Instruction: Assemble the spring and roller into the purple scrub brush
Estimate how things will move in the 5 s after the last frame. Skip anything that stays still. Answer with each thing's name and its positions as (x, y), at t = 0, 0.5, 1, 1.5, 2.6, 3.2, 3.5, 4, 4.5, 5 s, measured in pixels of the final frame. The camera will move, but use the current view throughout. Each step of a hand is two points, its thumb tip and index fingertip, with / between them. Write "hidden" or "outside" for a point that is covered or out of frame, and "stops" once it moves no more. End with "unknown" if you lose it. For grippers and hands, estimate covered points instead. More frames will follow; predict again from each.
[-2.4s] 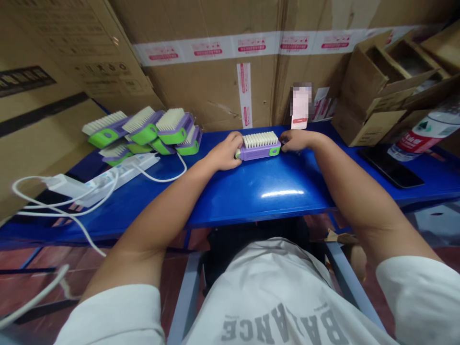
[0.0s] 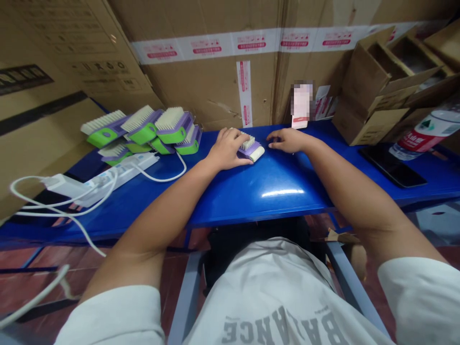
purple scrub brush with white bristles: (249, 147) (244, 145) (240, 144) (239, 143) (241, 143) (247, 144) stops
left hand: (250, 163)/(250, 142) (248, 156)/(248, 137) (244, 153)/(240, 134) (241, 151)/(235, 131) (240, 152)/(237, 132) (244, 157)/(244, 135) (246, 159)/(246, 137) stops
right hand: (269, 147)/(264, 141) (280, 151)/(272, 139) (275, 149)/(266, 142) (272, 152)/(276, 135) (273, 154)/(271, 132) (267, 157)/(267, 137) (268, 157)/(264, 139) stops

